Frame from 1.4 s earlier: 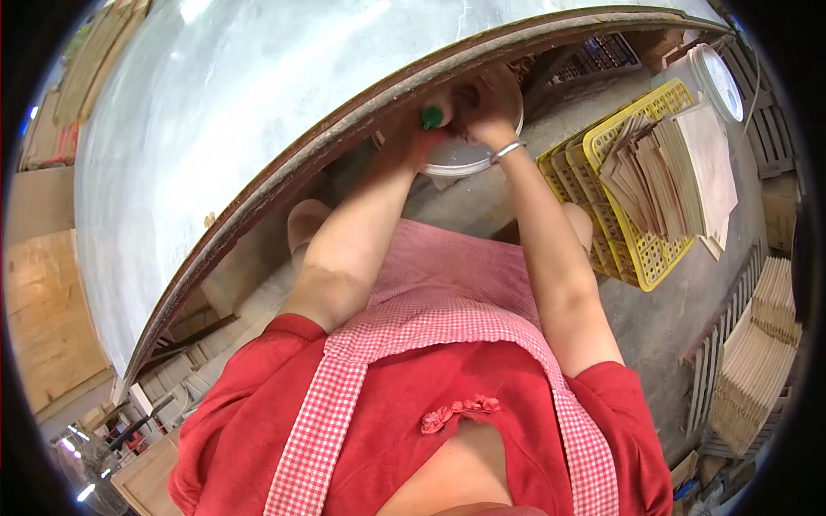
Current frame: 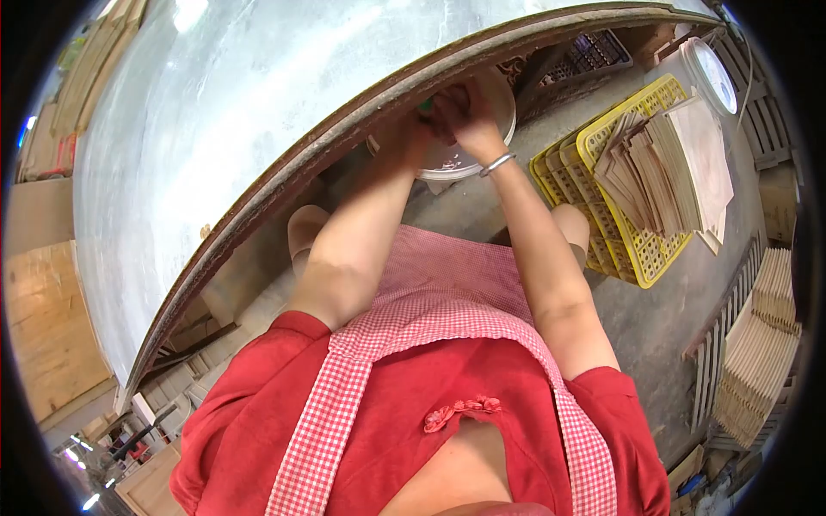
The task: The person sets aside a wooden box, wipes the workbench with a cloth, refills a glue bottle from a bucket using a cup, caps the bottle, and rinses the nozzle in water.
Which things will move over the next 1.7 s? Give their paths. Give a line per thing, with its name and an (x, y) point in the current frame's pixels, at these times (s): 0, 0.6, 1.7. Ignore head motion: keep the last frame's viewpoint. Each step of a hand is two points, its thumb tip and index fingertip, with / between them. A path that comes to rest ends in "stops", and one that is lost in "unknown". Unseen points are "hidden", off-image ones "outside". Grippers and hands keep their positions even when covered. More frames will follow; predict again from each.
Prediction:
left hand: (411, 80)/(448, 85) (416, 94)/(440, 89) (421, 97)/(446, 89)
right hand: (438, 96)/(444, 83) (425, 124)/(431, 98) (444, 117)/(434, 95)

